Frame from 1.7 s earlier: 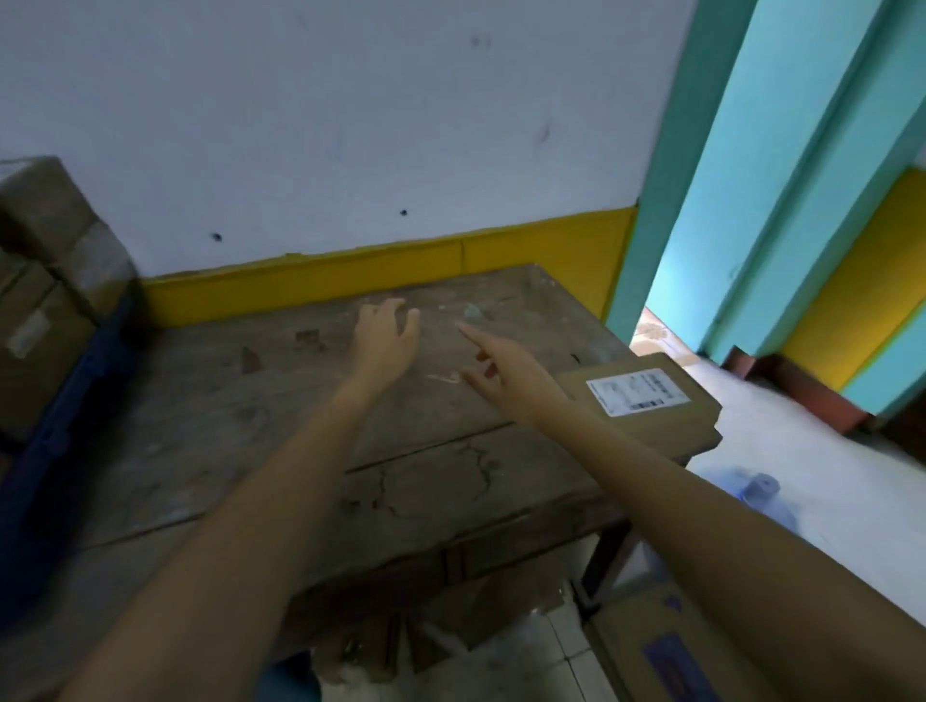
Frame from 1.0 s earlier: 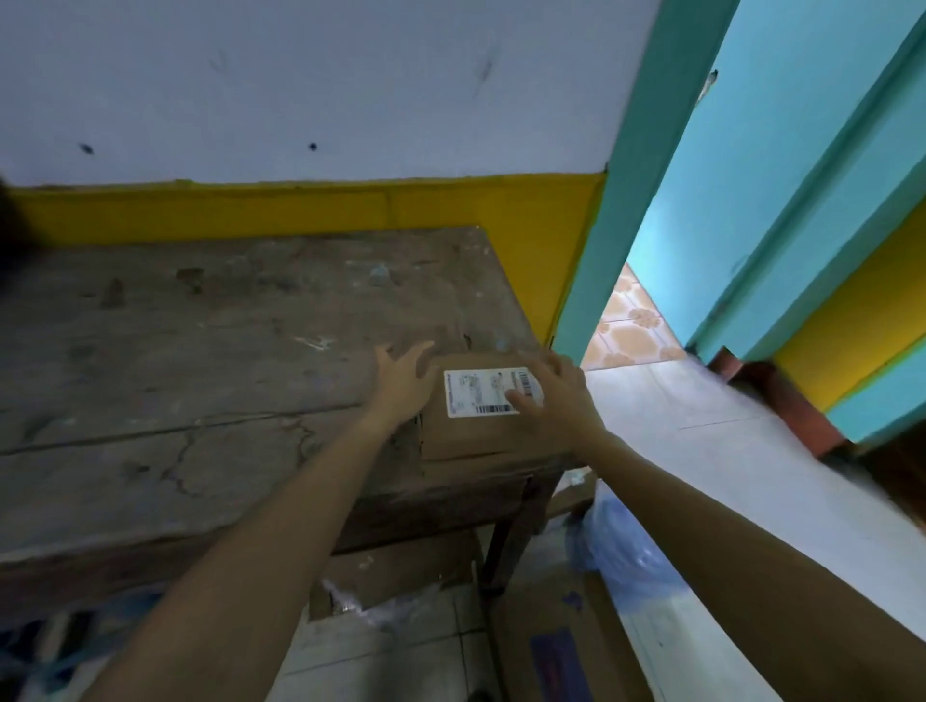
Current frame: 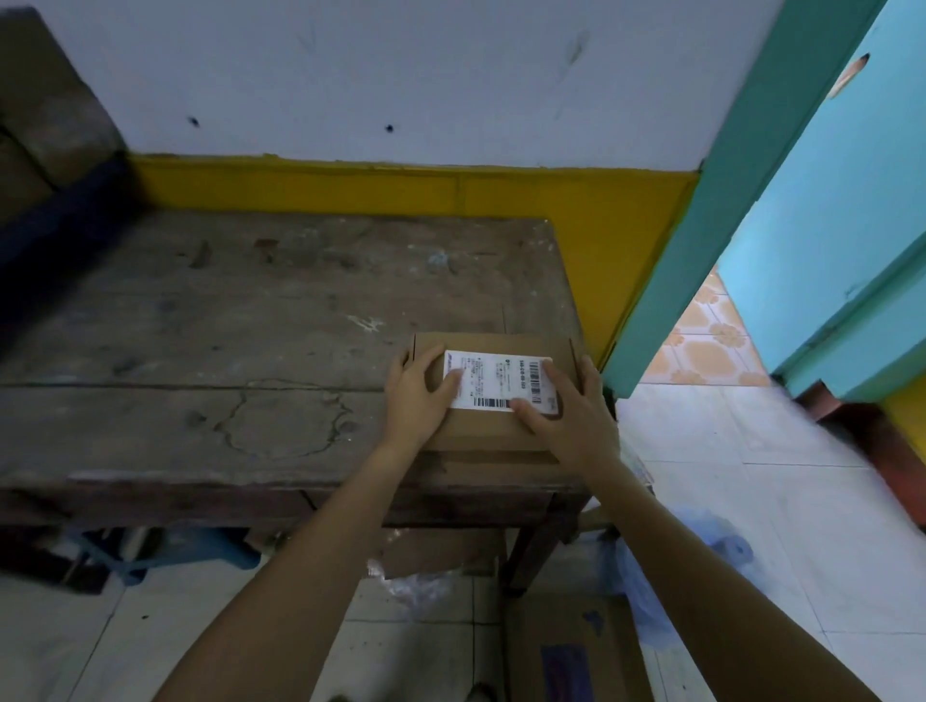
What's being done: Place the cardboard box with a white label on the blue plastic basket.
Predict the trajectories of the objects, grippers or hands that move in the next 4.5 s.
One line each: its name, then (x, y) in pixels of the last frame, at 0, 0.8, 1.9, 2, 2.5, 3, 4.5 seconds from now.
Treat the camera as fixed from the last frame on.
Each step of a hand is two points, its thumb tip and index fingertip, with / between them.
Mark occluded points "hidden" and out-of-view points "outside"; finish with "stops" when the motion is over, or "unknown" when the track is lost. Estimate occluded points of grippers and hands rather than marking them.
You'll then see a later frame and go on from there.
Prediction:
flat cardboard box with white label: (495, 389) outside outside outside outside outside outside
left hand: (457, 367)/(439, 343) (44, 347)/(43, 307) outside outside outside outside (187, 274)/(204, 243)
right hand: (514, 398)/(546, 356) (141, 387)/(206, 316) outside outside outside outside (173, 356)/(212, 294)

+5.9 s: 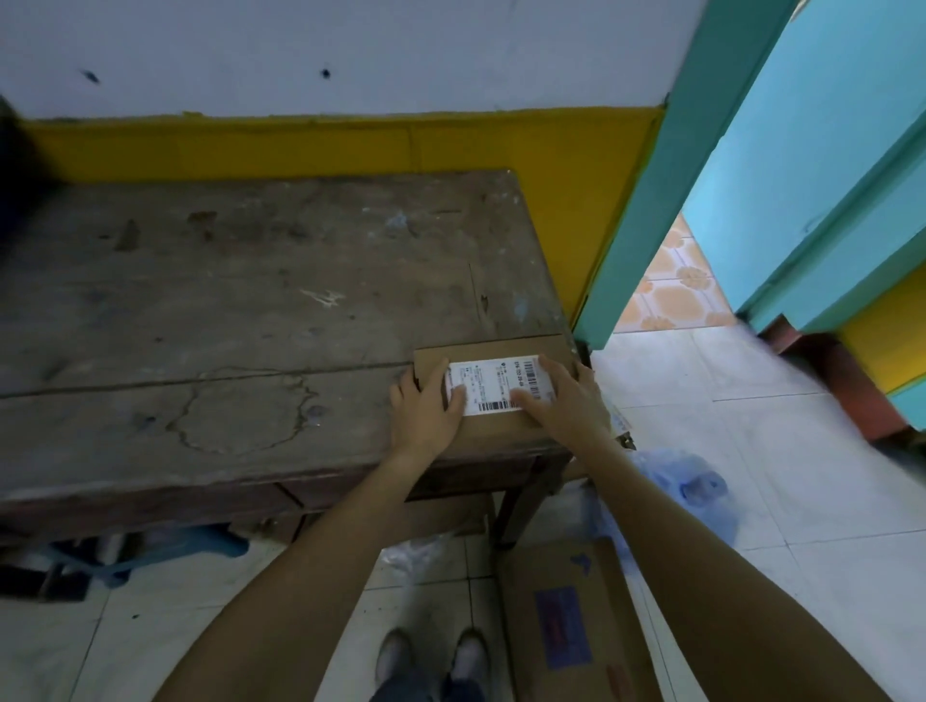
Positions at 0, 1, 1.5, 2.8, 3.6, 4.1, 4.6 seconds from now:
flat cardboard box with white label: (496, 394) (26, 424) outside outside outside outside outside
left hand: (459, 382)/(442, 354) (18, 404)/outside outside outside outside outside outside
right hand: (513, 388)/(544, 353) (163, 396)/(196, 317) outside outside outside outside outside

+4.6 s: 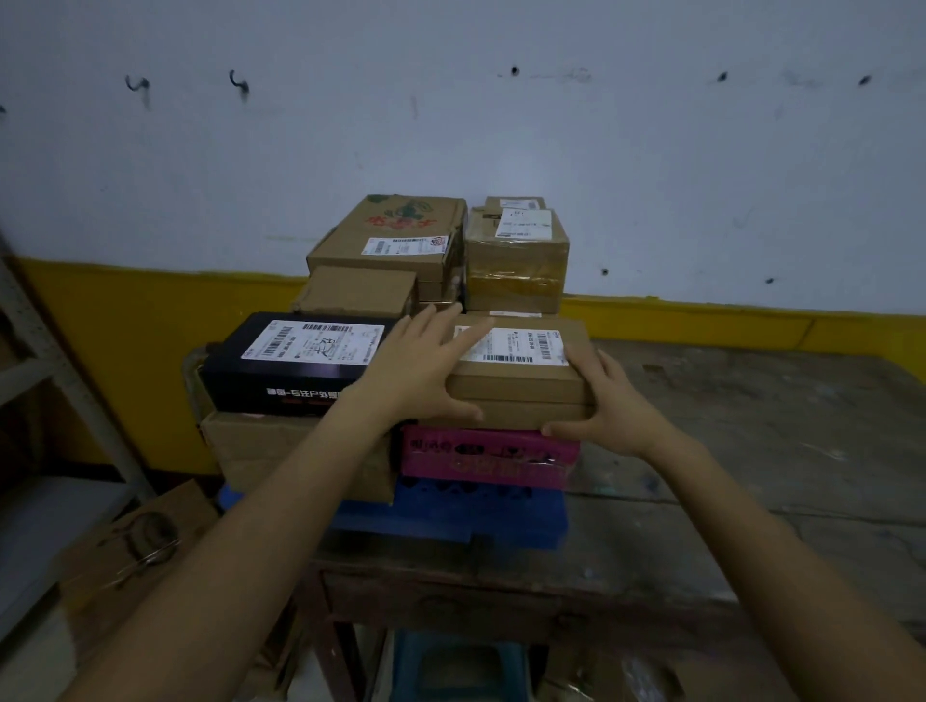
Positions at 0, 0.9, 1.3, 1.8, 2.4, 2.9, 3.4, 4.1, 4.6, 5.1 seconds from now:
left hand: (485, 410)/(490, 311) (454, 412)/(475, 325) (461, 417)/(475, 325) (369, 362)/(348, 320) (345, 358)/(332, 320) (366, 310)/(355, 283) (392, 306)/(372, 300) (432, 226)/(418, 210) (396, 250)/(375, 237) (395, 241)/(373, 236)
right hand: (539, 429)/(562, 341) (562, 424)/(566, 348) (555, 414)/(568, 342) (438, 406)/(437, 330) (431, 408)/(430, 332) (448, 350)/(456, 292) (463, 359)/(468, 317) (482, 239)/(496, 198) (483, 271)/(501, 219) (486, 272)/(500, 219)

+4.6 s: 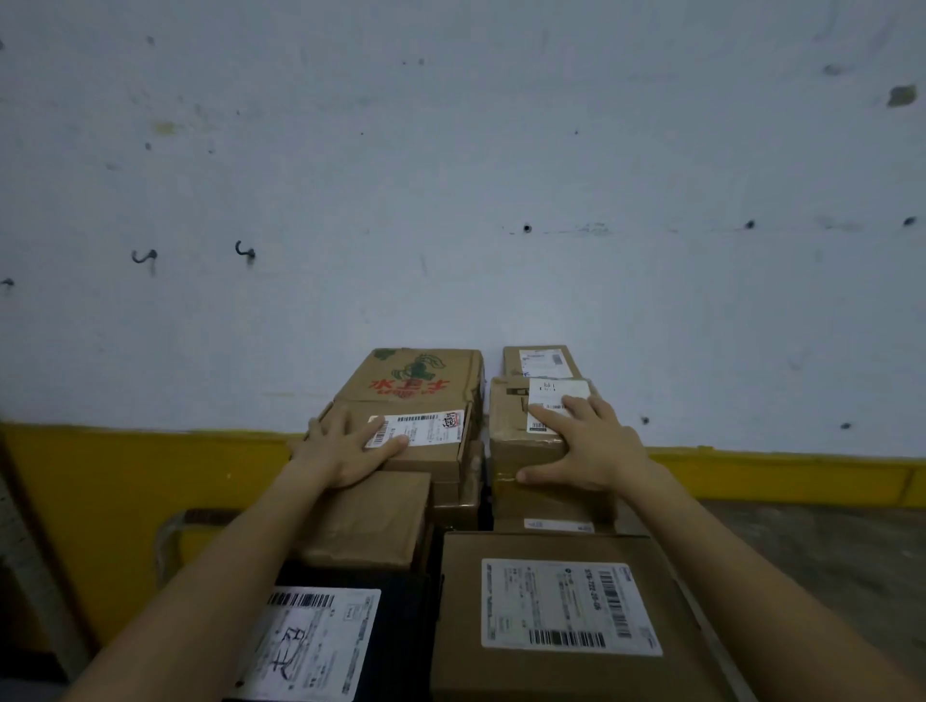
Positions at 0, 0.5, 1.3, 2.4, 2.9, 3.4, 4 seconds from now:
left hand: (401, 439)/(378, 415) (400, 429)/(375, 414) (400, 427)/(379, 410) (446, 390)/(439, 382) (453, 391)/(444, 387) (465, 407)/(461, 388) (420, 479)/(418, 434)
right hand: (513, 473)/(529, 397) (516, 472)/(528, 397) (506, 454)/(526, 389) (484, 417)/(517, 384) (487, 419)/(512, 385) (487, 411)/(524, 383) (460, 484)/(511, 400)

